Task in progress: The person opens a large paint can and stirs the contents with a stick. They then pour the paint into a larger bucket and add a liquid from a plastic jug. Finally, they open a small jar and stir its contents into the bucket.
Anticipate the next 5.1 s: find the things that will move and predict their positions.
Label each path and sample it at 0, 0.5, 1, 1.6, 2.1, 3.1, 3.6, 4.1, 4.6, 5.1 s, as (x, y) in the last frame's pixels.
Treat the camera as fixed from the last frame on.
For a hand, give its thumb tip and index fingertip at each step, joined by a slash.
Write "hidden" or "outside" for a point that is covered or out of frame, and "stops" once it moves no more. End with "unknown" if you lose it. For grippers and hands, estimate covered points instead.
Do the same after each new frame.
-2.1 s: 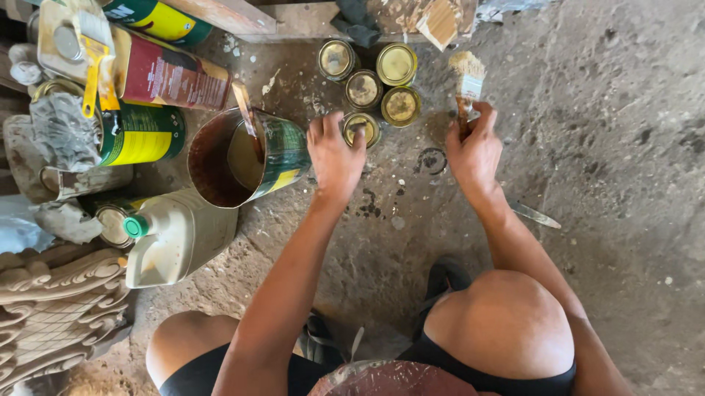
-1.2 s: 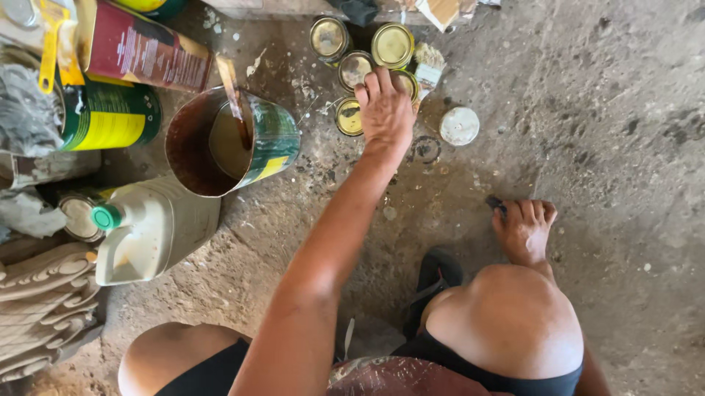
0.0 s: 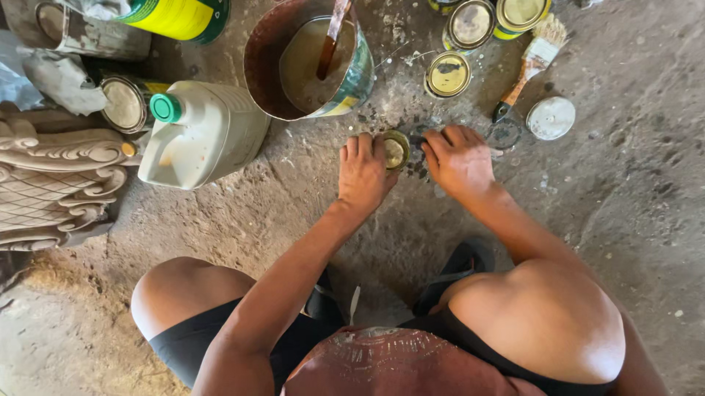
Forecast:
black-handled knife: (419, 139) (415, 142) (422, 146) (433, 154) (470, 155) (520, 158) (562, 157) (521, 165) (505, 156) (503, 156)
small yellow-rimmed paint tin: (393, 152) (405, 159) (408, 158) (403, 151) stops
yellow tin lid: (392, 152) (404, 159) (406, 158) (402, 155) (367, 152) (350, 186) stops
small tin of dark brown paint: (469, 26) (469, 26) (469, 26) (469, 26) (469, 26) (477, 23) (509, 141) (473, 154) stops
brown-stained tin lid: (471, 23) (471, 23) (471, 23) (471, 23) (471, 23) (480, 22) (512, 141) (477, 154) stops
left hand: (394, 176)/(382, 139) (389, 165)/(397, 149) (390, 164)/(398, 144) (392, 170)/(396, 141) (369, 171)/(365, 149) (496, 48)/outside (501, 162)/(514, 103) (462, 165)/(468, 136) (465, 168)/(468, 145) (464, 171)/(469, 146)
right hand: (426, 147)/(428, 136) (424, 147)/(430, 144) (426, 148)/(433, 147) (427, 155)/(431, 149) (476, 160)/(478, 153) (521, 168)/(524, 158) (559, 166)/(566, 157) (510, 167)/(519, 163) (503, 163)/(512, 158) (501, 164)/(510, 159)

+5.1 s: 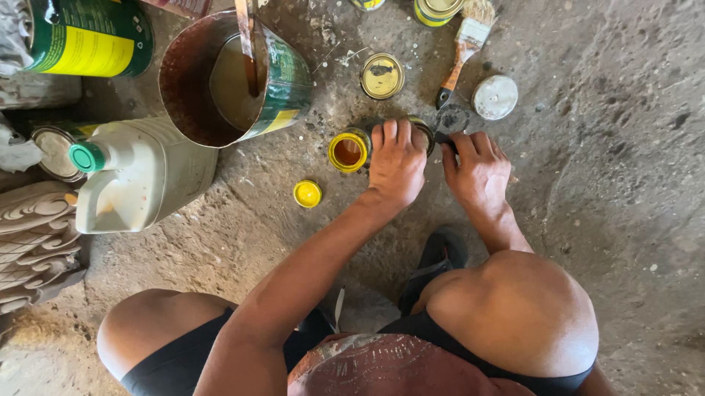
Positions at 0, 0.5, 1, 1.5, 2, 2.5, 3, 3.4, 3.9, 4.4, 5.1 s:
black-handled knife: (443, 139) (444, 143) (446, 156) (444, 157) (464, 149) (463, 169) stops
small tin of dark brown paint: (419, 136) (418, 138) (422, 134) (419, 135) (411, 127) (416, 122) (282, 176) (117, 159) (110, 160) (125, 153) (141, 138)
brown-stained tin lid: (423, 139) (423, 141) (424, 134) (423, 136) (412, 184) (401, 182) (388, 179) stops
wooden stirring stick: (248, 42) (248, 42) (248, 42) (248, 42) (248, 42) (233, 44) (218, 46) (216, 64) (229, 64) (188, 61) (188, 75)
left hand: (412, 158)/(411, 132) (411, 153)/(411, 131) (408, 146)/(409, 123) (413, 147)/(412, 121) (413, 206)/(404, 172) (417, 155)/(394, 104) (286, 216)/(214, 167) (137, 199)/(18, 180) (129, 204)/(16, 181) (145, 195)/(40, 174) (157, 175)/(59, 151)
right hand: (445, 145)/(452, 140) (444, 147)/(451, 143) (442, 159)/(449, 153) (436, 160)/(441, 158) (468, 160)/(468, 152) (447, 95)/(453, 76) (205, 23)/(208, 2) (213, 82)/(214, 73) (223, 57)/(224, 52) (189, 64)/(184, 53) (195, 75)/(183, 59)

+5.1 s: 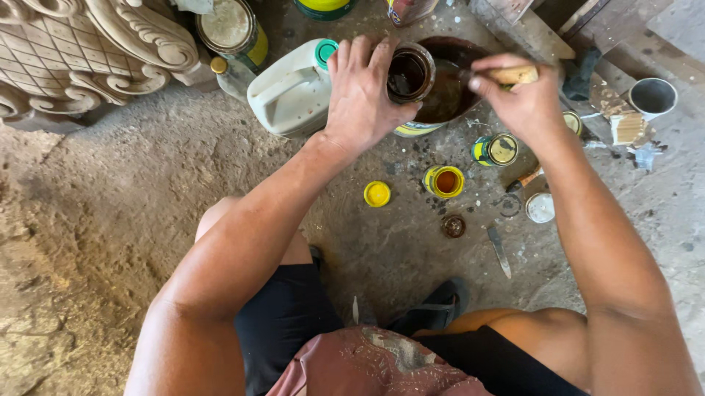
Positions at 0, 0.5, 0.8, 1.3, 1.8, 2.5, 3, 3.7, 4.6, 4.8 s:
wooden stirring stick: (476, 76) (480, 70) (481, 73) (487, 65) (488, 67) (479, 62) (463, 72) (478, 62) (458, 80) (491, 67)
left hand: (408, 105)/(391, 36) (410, 106)/(395, 38) (410, 106)/(391, 37) (412, 108)/(393, 42) (408, 107)/(392, 40) (408, 103)/(391, 34) (407, 104)/(388, 11) (410, 106)/(394, 14) (409, 111)/(395, 20) (408, 110)/(396, 21)
right hand: (480, 79)/(483, 67) (488, 77)/(488, 69) (488, 76)/(488, 69) (487, 71)/(490, 62) (482, 73)/(484, 66) (481, 61)/(483, 57) (471, 73)/(472, 65) (479, 66)/(480, 58) (463, 81)/(463, 73) (481, 65)/(481, 62)

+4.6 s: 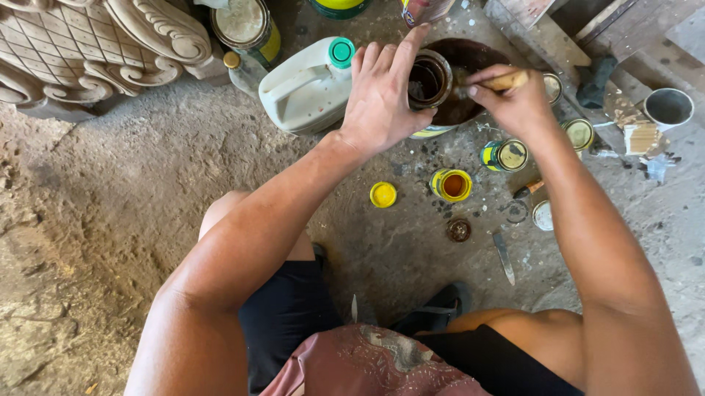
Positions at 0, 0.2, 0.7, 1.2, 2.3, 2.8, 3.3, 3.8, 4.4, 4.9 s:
wooden stirring stick: (476, 86) (511, 74) (489, 73) (485, 88) (504, 58) (504, 58) (504, 58) (488, 59) (569, 47) (575, 50)
left hand: (425, 113)/(419, 22) (424, 112)/(420, 23) (427, 113)/(422, 23) (427, 114)/(423, 24) (422, 114)/(418, 29) (421, 120)/(424, 34) (419, 113)/(420, 28) (423, 108)/(416, 32) (417, 108)/(411, 45) (420, 111)/(409, 45)
right hand: (480, 87)/(481, 80) (500, 72)/(500, 69) (490, 74)/(492, 67) (489, 87)/(490, 80) (502, 273)/(524, 219) (534, 297)/(544, 223) (510, 232)/(520, 218) (499, 32)/(513, 40) (586, 52)/(591, 42) (637, 50)/(643, 37)

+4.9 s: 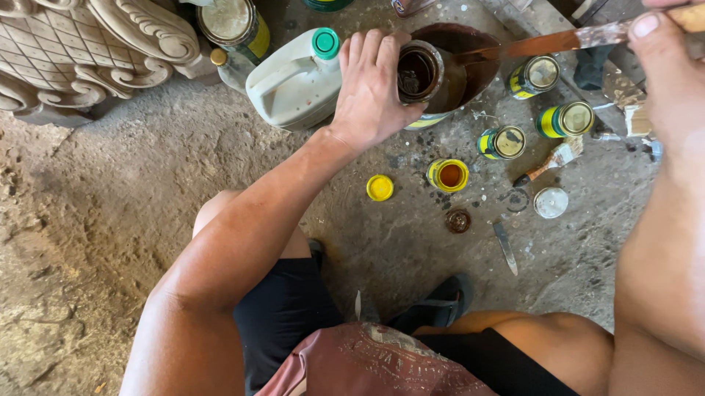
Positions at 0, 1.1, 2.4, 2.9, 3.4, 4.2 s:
small tin of dark brown paint: (418, 73) (420, 73) (424, 73) (419, 72) (422, 72) (401, 61)
wooden stirring stick: (578, 38) (565, 119) (488, 145) (492, 138) (574, 44) (581, 35)
left hand: (416, 106)/(402, 37) (417, 105)/(401, 37) (418, 106)/(414, 38) (415, 105)/(407, 40) (418, 104)/(404, 37) (402, 93)/(380, 24)
right hand: (646, 35)/(653, 21) (647, 169)/(657, 158) (523, 159)/(536, 147) (539, 148)/(546, 132) (694, 41)/(679, 53) (650, 44)/(646, 41)

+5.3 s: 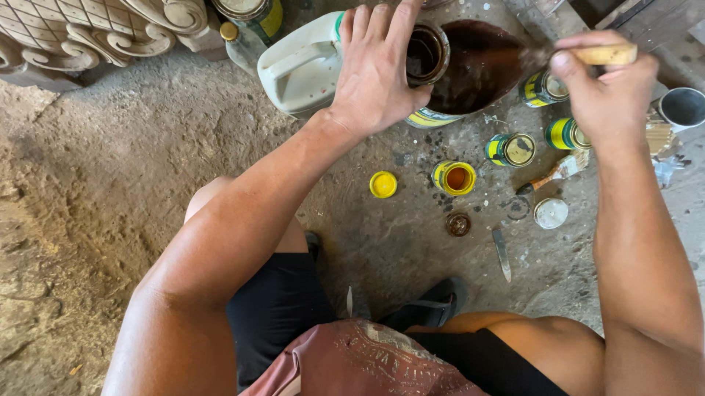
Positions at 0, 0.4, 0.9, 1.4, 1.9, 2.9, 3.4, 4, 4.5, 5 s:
wooden stirring stick: (540, 57) (535, 60) (531, 60) (566, 53) (596, 51) (526, 128) (530, 129) (593, 41) (589, 39) (608, 42)
left hand: (419, 86)/outside (417, 89)/outside (420, 94)/outside (422, 96)/outside (422, 96)/outside (425, 99)/(438, 10) (419, 99)/(439, 13) (426, 91)/outside (424, 93)/outside (420, 88)/outside
right hand: (559, 62)/(562, 51) (544, 67)/(545, 56) (537, 69)/(540, 56) (592, 60)/(598, 51) (634, 61)/(643, 49) (550, 157)/(557, 143) (554, 149)/(560, 143) outside/(697, 64) outside/(692, 69) (695, 68)/(687, 67)

